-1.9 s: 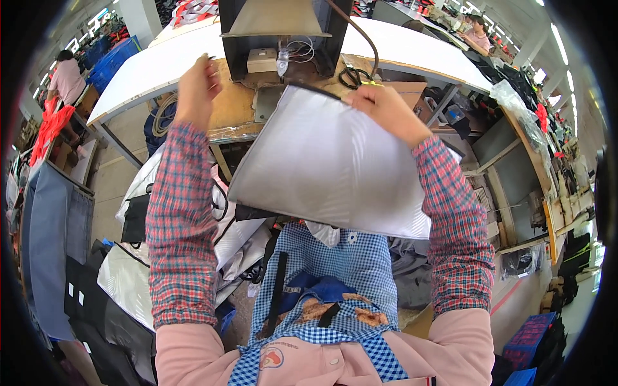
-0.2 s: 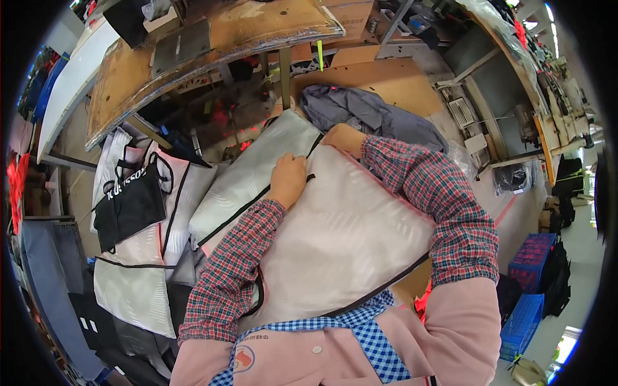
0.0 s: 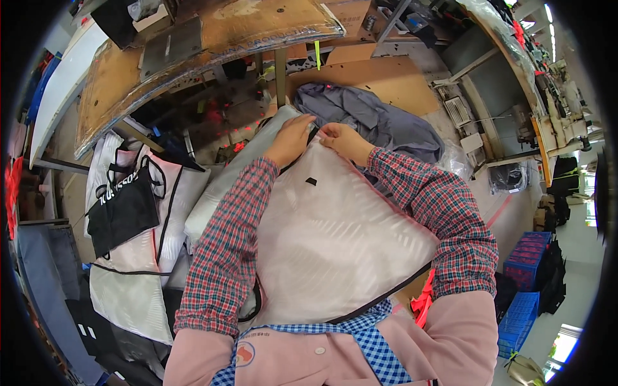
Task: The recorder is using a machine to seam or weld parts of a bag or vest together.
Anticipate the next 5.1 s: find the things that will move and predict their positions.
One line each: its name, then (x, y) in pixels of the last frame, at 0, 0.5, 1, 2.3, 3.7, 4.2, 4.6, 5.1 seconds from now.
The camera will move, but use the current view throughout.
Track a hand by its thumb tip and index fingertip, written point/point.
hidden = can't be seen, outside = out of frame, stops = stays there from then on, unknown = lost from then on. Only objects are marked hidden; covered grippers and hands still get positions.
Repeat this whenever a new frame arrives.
white-lined bag panel with black trim: (323, 227) (322, 230) (323, 229) (307, 221) (438, 120) (385, 126) stops
left hand: (306, 130)/(313, 122) (315, 133)/(315, 125) (316, 133)/(313, 129) (248, 205)/(243, 186) (387, 17)/(381, 22) (234, 229)/(218, 219) (181, 223)/(177, 223) (172, 284)/(154, 278)
right hand: (321, 142)/(318, 138) (324, 139)/(323, 134) (323, 139)/(323, 134) (379, 197)/(380, 189) (522, 154)/(521, 145) (402, 213)/(406, 207) (372, 202)/(372, 195) (384, 162)/(380, 157)

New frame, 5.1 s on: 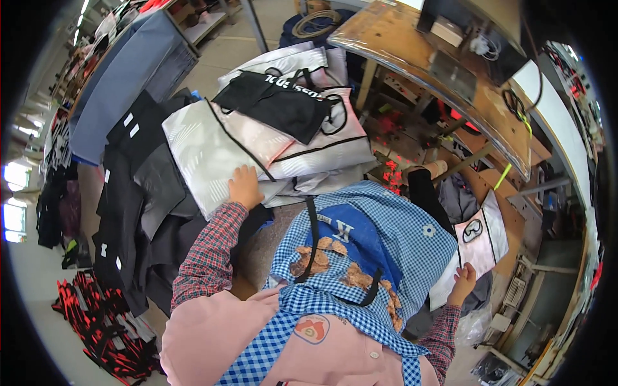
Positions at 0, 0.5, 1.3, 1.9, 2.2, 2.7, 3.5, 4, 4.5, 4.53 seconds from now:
white-lined red and black bag panel: (261, 135) (259, 136) (206, 148) (326, 163) (292, 204) (337, 175) (376, 126) stops
left hand: (258, 187)/(251, 167) (229, 147)/(230, 139) (78, 124)/(75, 102) (340, 341)/(351, 335) (373, 150)/(381, 125) (418, 89)/(399, 88) (448, 46)/(425, 44) (446, 39)/(423, 37) stops
right hand: (465, 267)/(466, 262) (427, 205)/(432, 188) (327, 246)/(330, 209) (405, 102)/(396, 95) (393, 138)/(385, 126) (448, 114)/(437, 101) (478, 62)/(471, 64) (476, 56)/(471, 57) (478, 56)/(474, 56) (479, 56)/(476, 57)

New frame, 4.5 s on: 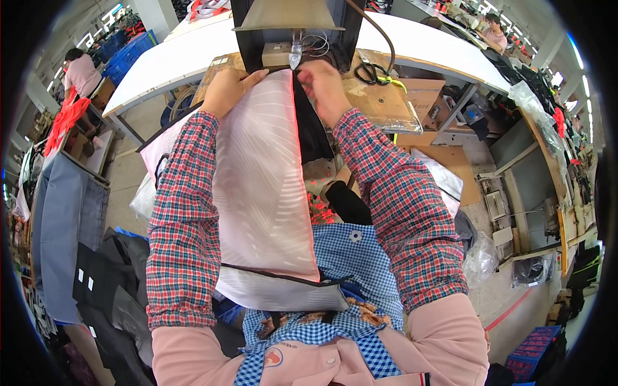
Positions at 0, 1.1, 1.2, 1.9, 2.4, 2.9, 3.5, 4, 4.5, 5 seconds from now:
white-lined red and black bag panel: (263, 188) (242, 261) (243, 261) (249, 220) (258, 170) (260, 154) (248, 187) (209, 219) (399, 272) (388, 280)
left hand: (264, 72)/(250, 84) (157, 279)/(183, 259) (174, 280)/(182, 254) (237, 150)/(221, 152) (244, 99)/(230, 109) (240, 76)/(230, 89) (207, 114)/(197, 127) (25, 145)/(48, 127) (402, 316)/(389, 300) (430, 353)/(420, 347)
right hand: (304, 65)/(302, 68) (311, 227)/(303, 208) (313, 227)/(309, 210) (333, 160)/(323, 143) (303, 88)/(302, 99) (300, 68)/(296, 75) (315, 174)/(311, 140) (321, 241)/(344, 223) (433, 199)/(424, 195) (395, 213)/(400, 208)

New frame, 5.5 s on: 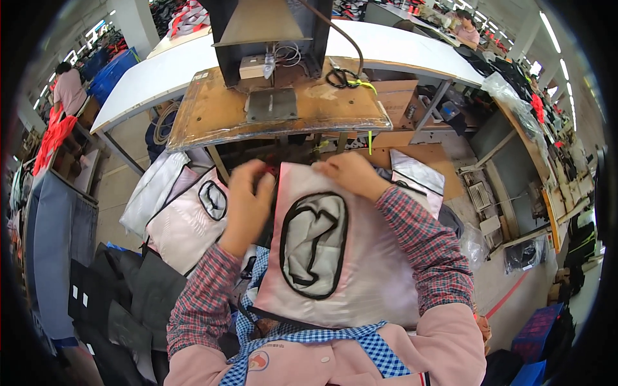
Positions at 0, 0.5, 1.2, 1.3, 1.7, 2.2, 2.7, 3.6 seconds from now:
white-lined red and black bag panel: (343, 246) (334, 202) (323, 180) (323, 179) (336, 186) (341, 240) (319, 216) (304, 167)
left hand: (273, 185)/(267, 176) (261, 94)/(266, 111) (261, 71)/(266, 84) (262, 70)/(266, 82) (250, 87)/(253, 90) (304, 255)/(315, 240) (297, 171)/(303, 168) (268, 96)/(267, 104)
right hand: (317, 169)/(330, 175) (309, 110)/(327, 117) (305, 85)/(324, 95) (305, 84)/(323, 94) (316, 92)/(322, 97) (292, 183)/(299, 178) (342, 185)/(349, 167) (310, 98)/(320, 103)

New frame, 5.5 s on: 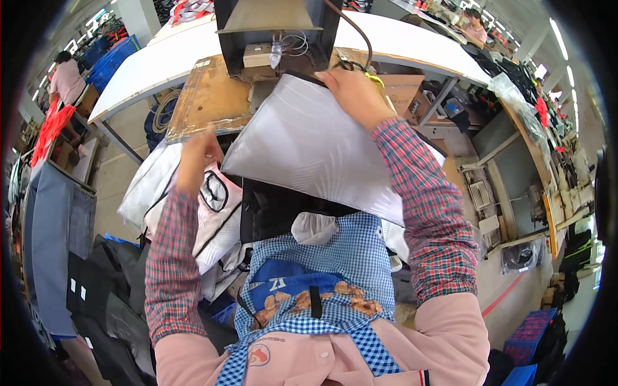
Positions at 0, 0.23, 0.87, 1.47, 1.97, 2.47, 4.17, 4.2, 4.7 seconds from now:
white-lined red and black bag panel: (314, 154) (367, 166) (527, 196) (415, 198) stops
white-lined bag panel with black trim: (208, 214) (208, 214) (208, 214) (208, 214) (208, 214) (174, 228) (278, 269) (272, 258) (259, 185)
left hand: (211, 131)/(214, 141) (272, 218)/(251, 185) (467, 93)/(468, 83) (259, 252)/(250, 248) (236, 239)/(226, 229) (223, 218)/(216, 211) (264, 154)/(249, 164) (262, 146)/(245, 157) (251, 93)/(233, 103)
right hand: (324, 74)/(333, 81) (438, 104)/(433, 99) unknown

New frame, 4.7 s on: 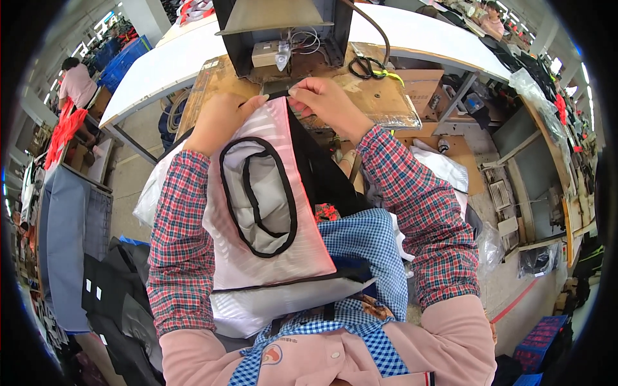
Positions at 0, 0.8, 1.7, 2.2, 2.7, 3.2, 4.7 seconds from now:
white-lined bag panel with black trim: (270, 207) (276, 193) (218, 302) (173, 322) (210, 255) (260, 174) (265, 146)
left hand: (263, 100)/(245, 110) (262, 78)/(246, 91) (275, 180)/(265, 182) (230, 331)/(184, 281) (197, 157)/(186, 153) (252, 114)/(237, 124) (250, 77)/(241, 87)
right hand: (292, 91)/(291, 97) (289, 70)/(288, 78) (262, 279)/(241, 280) (273, 208)/(254, 184) (304, 233)/(294, 199) (295, 97)/(298, 88) (290, 67)/(291, 73)

